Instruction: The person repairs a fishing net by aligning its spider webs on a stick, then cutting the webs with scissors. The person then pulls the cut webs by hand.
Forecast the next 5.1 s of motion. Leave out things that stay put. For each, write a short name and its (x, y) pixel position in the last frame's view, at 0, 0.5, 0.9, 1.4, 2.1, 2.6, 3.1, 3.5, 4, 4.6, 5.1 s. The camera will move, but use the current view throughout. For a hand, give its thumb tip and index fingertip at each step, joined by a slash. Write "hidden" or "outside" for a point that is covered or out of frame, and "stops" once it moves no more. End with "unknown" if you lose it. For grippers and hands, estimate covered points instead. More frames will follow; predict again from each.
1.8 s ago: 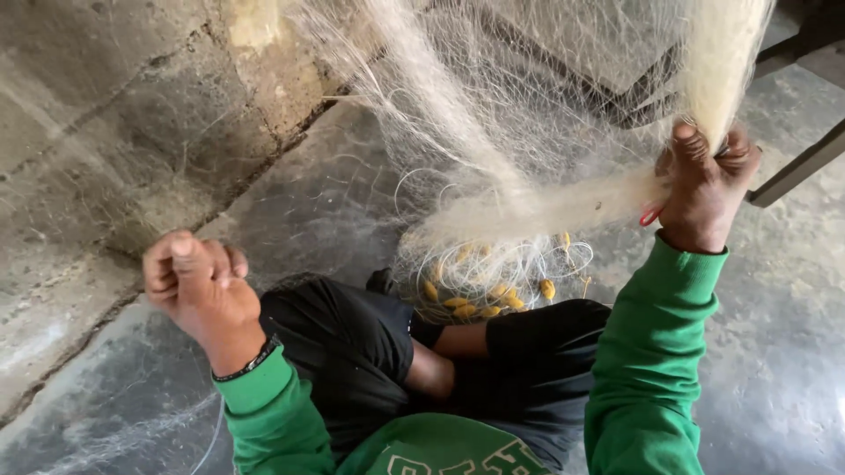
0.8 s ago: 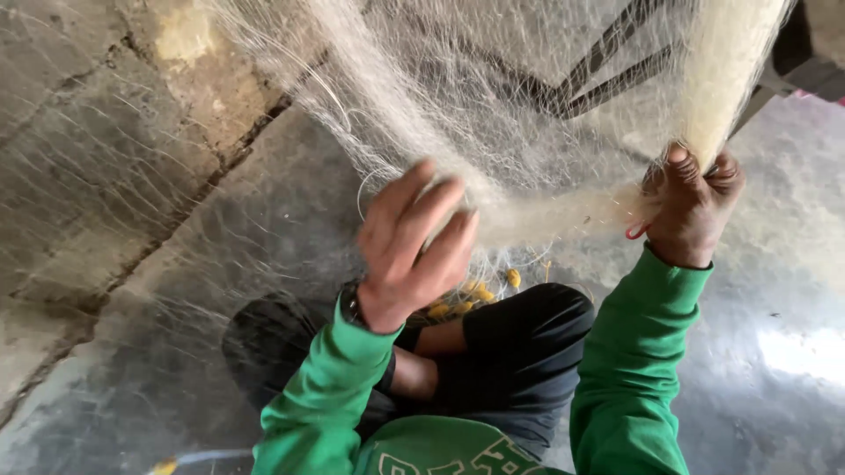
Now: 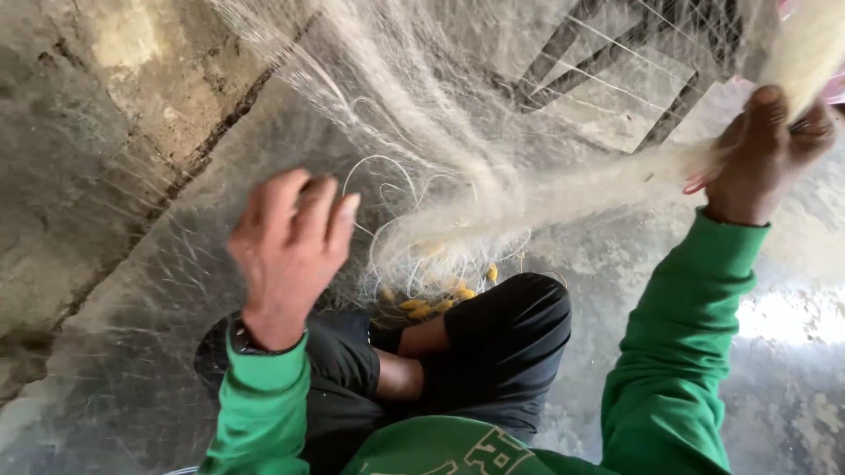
white nylon fishing net: (488, 158) (495, 156) (482, 146) (472, 146) (497, 148) (497, 150) (491, 149) (463, 150) (443, 154) (443, 152) (461, 152)
small red-handled scissors: (695, 185) (693, 201) (695, 193) (695, 181) (683, 196) (669, 209) (659, 208) (629, 197) (618, 194) (613, 200) (627, 209)
left hand: (358, 188)/(328, 180) (368, 194)/(306, 201) (467, 275)/(403, 232) (502, 282)/(459, 237) (443, 235)/(403, 214) (387, 66)/(353, 15) (344, 83)/(357, 83) (179, 189)/(188, 170) (139, 249)/(154, 211) (151, 166)/(137, 157) (349, 117)/(344, 113)
right hand: (762, 81)/(776, 95) (747, 101)/(741, 122) (759, 90)/(752, 112) (756, 76)/(748, 90) (734, 97)/(728, 129) (704, 119)/(700, 138) (684, 118)/(686, 141) (647, 106)/(650, 125) (634, 103)/(635, 127) (624, 117)/(625, 141) (642, 127)/(640, 147)

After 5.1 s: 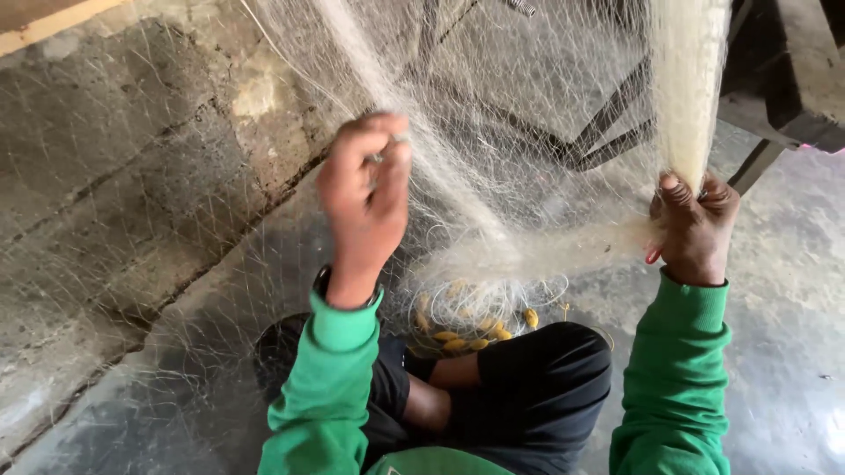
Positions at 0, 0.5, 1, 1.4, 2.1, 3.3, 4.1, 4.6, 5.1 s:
white nylon fishing net: (488, 185) (495, 185) (491, 185) (495, 185) (464, 190) (459, 202) (446, 196) (329, 164) (330, 168)
small red-handled scissors: (654, 253) (656, 253) (659, 253) (658, 250) (676, 247) (635, 249) (570, 245) (438, 257) (449, 260)
left hand: (396, 145)/(392, 142) (418, 101)/(410, 87) (429, 132)/(421, 128) (437, 160)/(428, 160) (249, 161)/(210, 149) (292, 251)/(300, 238) (361, 256)/(332, 241) (392, 261)/(362, 239) (362, 279)/(330, 253)
right hand: (666, 178)/(668, 197) (666, 180)/(666, 190) (673, 179)/(671, 191) (668, 175)/(669, 188) (693, 161)/(696, 193) (637, 170)/(644, 189) (550, 179)/(562, 185) (409, 218)/(391, 180) (457, 197)/(458, 198)

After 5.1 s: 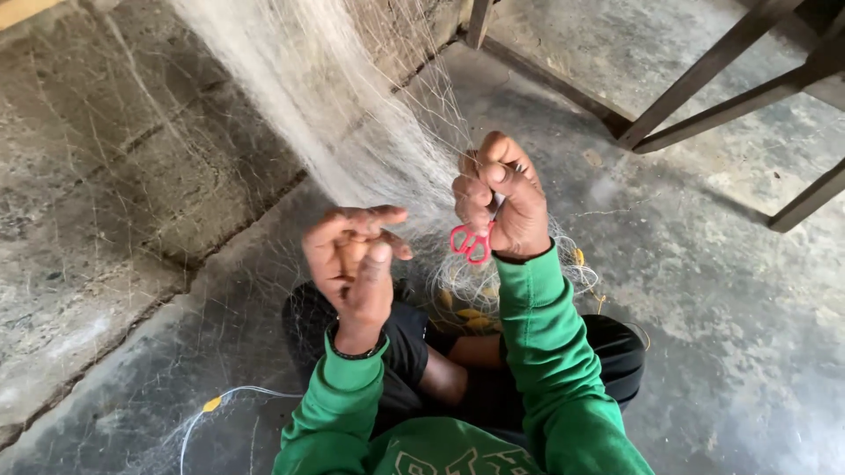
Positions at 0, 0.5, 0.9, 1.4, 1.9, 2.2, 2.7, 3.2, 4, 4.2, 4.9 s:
white nylon fishing net: (357, 132) (358, 136) (362, 136) (365, 137) (365, 138) (361, 138) (368, 132) (335, 124) (309, 125) (286, 108) (317, 65)
small red-handled scissors: (474, 239) (502, 246) (514, 253) (511, 249) (509, 252) (505, 253) (555, 243) (556, 235) (560, 217) (560, 214) (573, 241)
left hand: (380, 250)/(350, 221) (359, 240)/(331, 205) (406, 220)/(379, 197) (424, 219)/(398, 197) (384, 197)/(355, 182) (362, 199)/(333, 179) (396, 215)/(379, 190) (406, 429)/(387, 423) outside outside (517, 221)/(523, 201)
right hand: (489, 172)/(491, 173) (490, 184)/(489, 176) (518, 181)/(516, 190) (519, 175)/(519, 187) (516, 181)/(514, 191) (513, 185)/(512, 191) (561, 175)/(563, 171) (563, 150)/(563, 160) (561, 113)/(568, 131) (572, 101)/(577, 122) (605, 145)/(605, 159)

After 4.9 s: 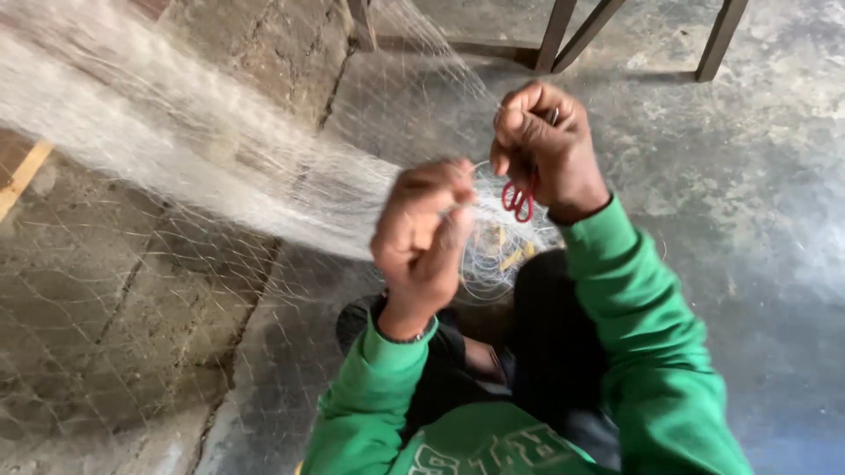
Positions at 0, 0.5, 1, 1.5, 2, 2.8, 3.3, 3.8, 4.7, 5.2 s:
white nylon fishing net: (264, 172) (257, 133) (270, 119) (283, 125) (285, 121) (274, 138) (295, 129) (295, 133) (290, 146) (280, 152)
small red-handled scissors: (519, 197) (511, 213) (513, 218) (518, 216) (516, 217) (513, 207) (504, 187) (495, 194) (473, 211) (460, 221)
small silver metal sinker: hidden hidden hidden hidden hidden hidden hidden (460, 226) (454, 187) (444, 194)
left hand: (460, 214)/(457, 199) (425, 139)/(422, 127) (452, 128)/(440, 112) (429, 161)/(421, 161) (448, 183)/(432, 195) (412, 168)/(418, 177) (427, 189)/(433, 197) (420, 182)/(432, 169) (425, 201)/(417, 202) (423, 207)/(422, 202)
right hand: (505, 114)/(510, 124) (521, 144)/(513, 148) (514, 157)/(506, 160) (518, 149)/(511, 156) (514, 146)/(508, 153) (520, 136)/(514, 139) (509, 102)/(484, 112) (450, 233)/(460, 227) (463, 186)/(453, 196) (446, 206)/(446, 204)

